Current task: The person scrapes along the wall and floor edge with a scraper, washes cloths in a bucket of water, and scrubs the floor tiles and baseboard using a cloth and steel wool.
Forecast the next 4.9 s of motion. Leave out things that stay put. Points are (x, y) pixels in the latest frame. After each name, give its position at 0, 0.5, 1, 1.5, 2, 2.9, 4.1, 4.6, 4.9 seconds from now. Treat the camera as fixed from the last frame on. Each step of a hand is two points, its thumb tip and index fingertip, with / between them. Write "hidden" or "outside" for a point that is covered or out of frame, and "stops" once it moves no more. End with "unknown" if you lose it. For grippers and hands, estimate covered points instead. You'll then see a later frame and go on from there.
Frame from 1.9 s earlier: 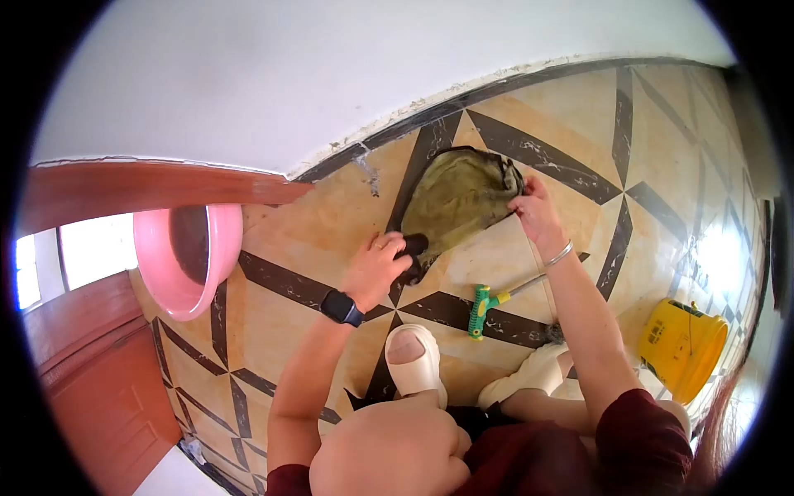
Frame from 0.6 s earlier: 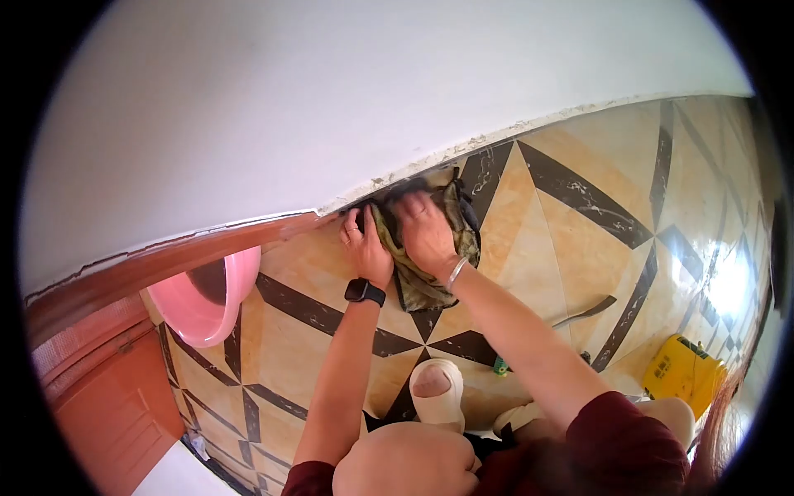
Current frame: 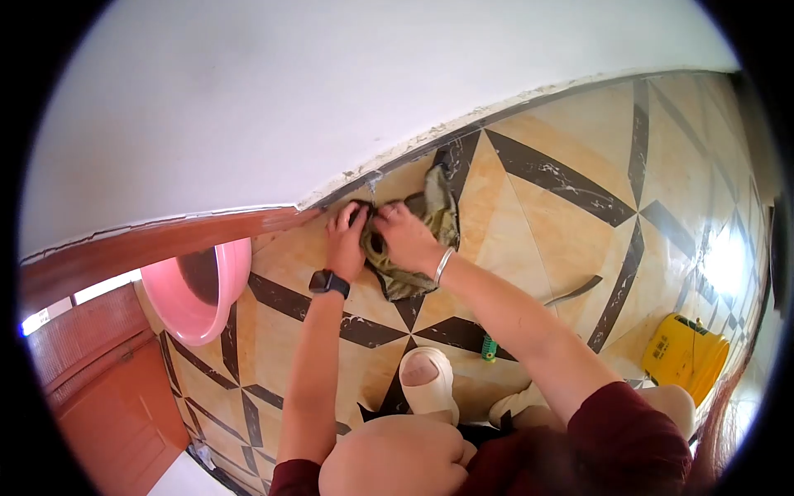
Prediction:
olive and dark grey cloth: (407, 242) (429, 245) (387, 278) stops
scraper with green and yellow handle: (540, 308) (540, 308) (481, 286) (412, 264) (379, 272) (392, 276) (414, 280) (412, 296) (402, 287)
left hand: (356, 233)/(364, 209) (428, 248)/(417, 221) (455, 310)/(470, 302) (395, 281)/(423, 294) (355, 293)/(383, 306) (380, 299)/(401, 311) (449, 382)/(431, 321) (474, 372)/(448, 356) (444, 341)/(432, 337)
right hand: (392, 237)/(379, 217) (565, 295)/(559, 321) (479, 235)/(474, 246) (404, 198)/(400, 211) (384, 205)/(377, 223) (384, 206)/(387, 226) (404, 245)/(416, 258) (396, 232)/(398, 258) (387, 214)/(390, 237)

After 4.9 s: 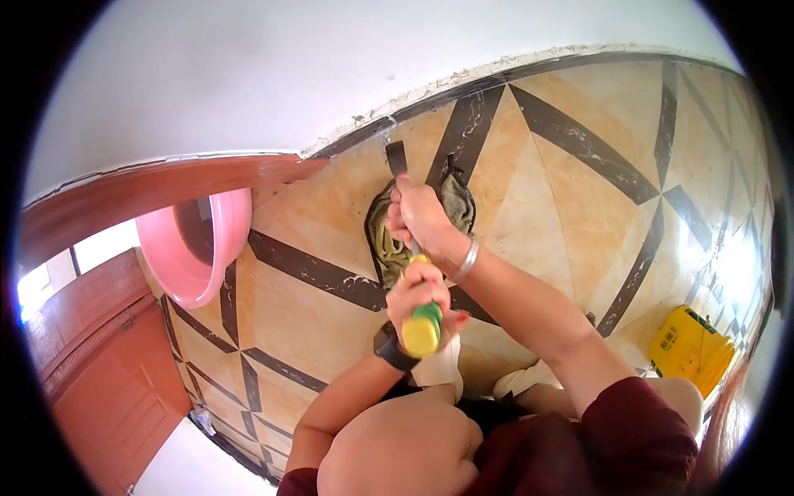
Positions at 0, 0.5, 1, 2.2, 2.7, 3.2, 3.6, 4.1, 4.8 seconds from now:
olive and dark grey cloth: (397, 233) (397, 233) (397, 233) (397, 233) (397, 233) (397, 233) (407, 239) (371, 175) (337, 211)
scraper with green and yellow handle: (414, 246) (426, 214) (429, 225) (431, 229) (408, 226) (586, 216) (602, 212) stops
left hand: (460, 310)/(446, 304) (473, 263)/(461, 272) (464, 278)/(453, 287) (474, 284)/(464, 287) (446, 275)/(435, 280) (410, 279)/(391, 257) (391, 265)/(381, 240) (344, 189)/(347, 162) (321, 210)/(316, 186)
right hand: (400, 165)/(402, 190) (400, 140)/(405, 167) (406, 143)/(406, 163) (409, 157)/(413, 185) (384, 157)/(381, 183) (560, 165)/(565, 168) (447, 218)/(455, 204) (409, 123)/(443, 108) (353, 199)/(333, 192)

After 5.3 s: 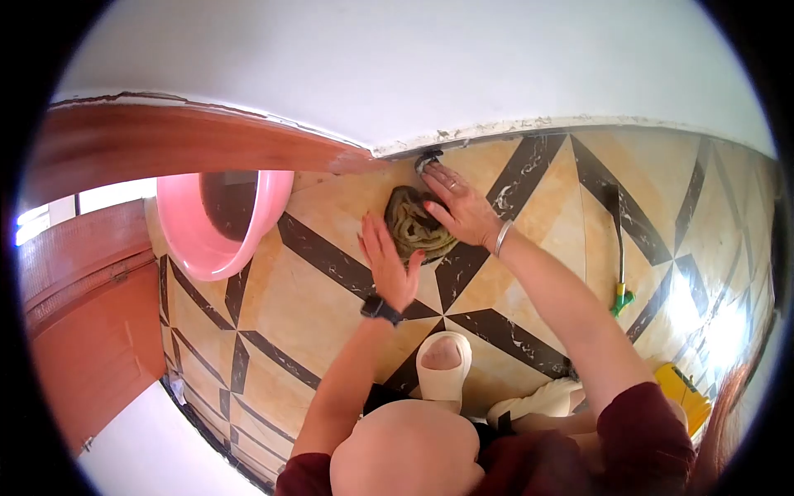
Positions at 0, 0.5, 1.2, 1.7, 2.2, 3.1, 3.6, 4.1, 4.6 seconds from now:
olive and dark grey cloth: (418, 221) (322, 280) (145, 189) (92, 230) (404, 269) (348, 270) (158, 186) (127, 179) (337, 383)
left hand: (417, 243)/(377, 216) (317, 276)/(310, 252) (101, 173)/(92, 142) (67, 302)/(49, 268) (460, 311)/(439, 266) (358, 259)/(337, 246) (136, 167)/(139, 166) (68, 180)/(79, 190) (361, 59)/(346, 8)
right hand: (430, 200)/(429, 170) (325, 250)/(312, 246) (642, 341)/(639, 336) (637, 338)/(630, 335) (617, 349)/(610, 348) (618, 336)/(612, 332) (622, 338)/(615, 334) (629, 338)/(622, 333) (652, 362)/(645, 353)

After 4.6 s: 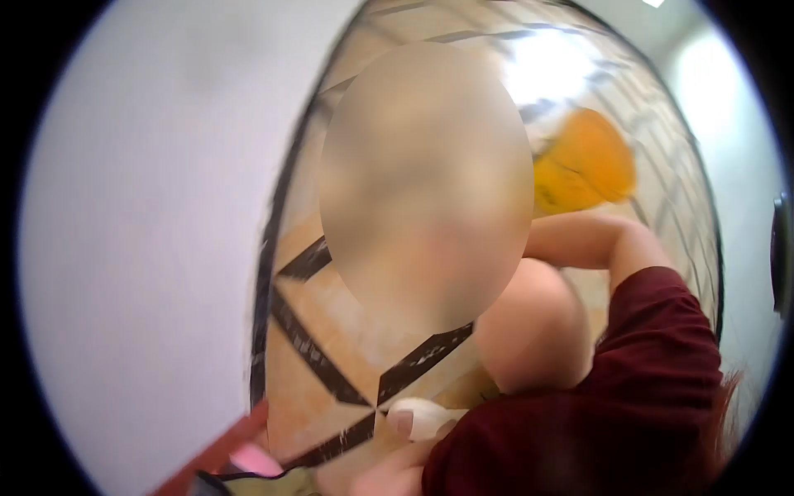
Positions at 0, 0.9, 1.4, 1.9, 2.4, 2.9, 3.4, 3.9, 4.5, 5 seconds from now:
olive and dark grey cloth: (261, 484) (644, 72) (589, 171) (557, 176) (614, 158) (566, 194) (597, 178) (590, 158) (611, 151) (625, 147)
left hand: (179, 433)/(169, 422) (651, 18)/(642, 26) (606, 156)/(606, 137) (599, 176)/(584, 182) (604, 159)/(601, 152) (596, 169)/(585, 164) (588, 166)/(596, 149) (589, 136)/(587, 130) (597, 154)/(607, 141) (625, 150)/(622, 137)
right hand: (420, 276)/(419, 275) (626, 164)/(616, 164) (571, 165)/(572, 158) (573, 197)/(568, 190) (626, 139)/(616, 140) (574, 194)/(563, 190) (603, 163)/(596, 167) (598, 151)/(595, 147) (628, 151)/(617, 145) (640, 141)/(623, 139)

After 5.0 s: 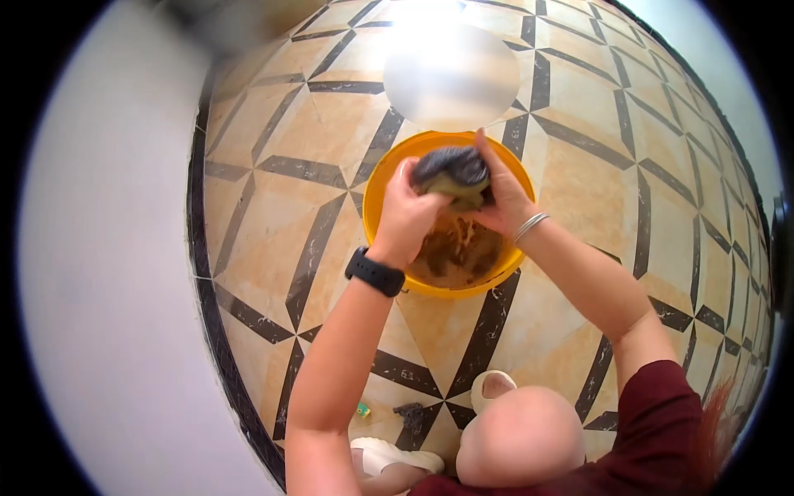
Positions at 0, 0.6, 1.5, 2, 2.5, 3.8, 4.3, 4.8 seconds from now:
olive and dark grey cloth: (452, 176) (438, 188) (425, 225) hidden hidden (462, 111) (666, 284) (647, 321)
yellow bucket: (449, 213) (449, 213) (449, 213) (449, 213) (449, 213) (449, 213) (449, 213) (447, 184)
left hand: (444, 196)/(435, 163) (423, 154)/(430, 175) (401, 177)/(432, 172) unknown
right hand: (474, 137)/(450, 151) (440, 159)/(439, 172) (431, 182)/(429, 170) unknown

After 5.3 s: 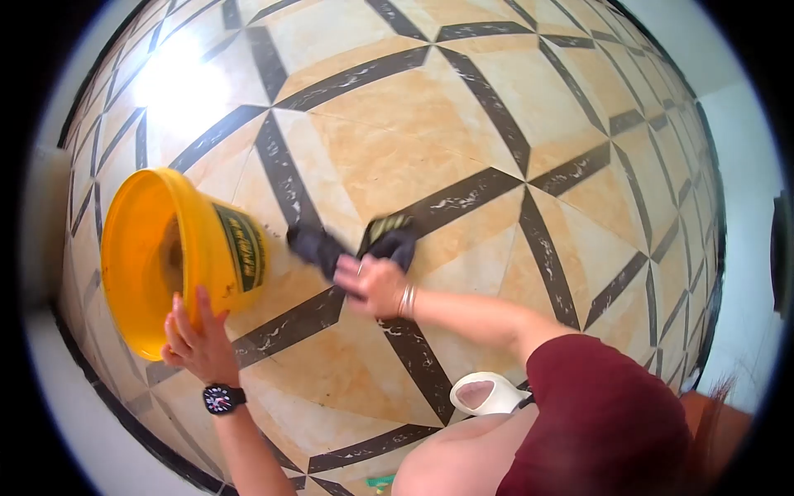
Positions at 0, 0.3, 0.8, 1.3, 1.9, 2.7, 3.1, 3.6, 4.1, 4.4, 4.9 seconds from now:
olive and dark grey cloth: (360, 248) (364, 364) (608, 302) (363, 371) (398, 207) (467, 314) (251, 412) (399, 439) (363, 431) (339, 424) (228, 370)
yellow bucket: (184, 263) (176, 240) stops
steel wool scrubber: (432, 454) (432, 454) (432, 454) (432, 454) (432, 454) (432, 454) (432, 454) (434, 447) (393, 466) (396, 449) (412, 445)
left hand: (220, 310)/(199, 288) (215, 275)/(193, 245) (323, 448)/(321, 431) (344, 411)/(344, 391) (357, 449)/(355, 436) (382, 447)/(390, 452) (380, 476)/(381, 490) (436, 463)/(426, 456) (389, 477)/(375, 474) (387, 464)/(375, 464) outside/(372, 494)
right hand: (355, 300)/(344, 279) (374, 356)/(361, 341) (604, 298)/(613, 289) (392, 372)/(376, 362) (384, 195)/(385, 174) (472, 339)/(472, 309) (276, 420)/(260, 410) (426, 430)/(417, 443) (224, 435)/(218, 431) (368, 420)/(355, 431) (247, 372)/(240, 370)

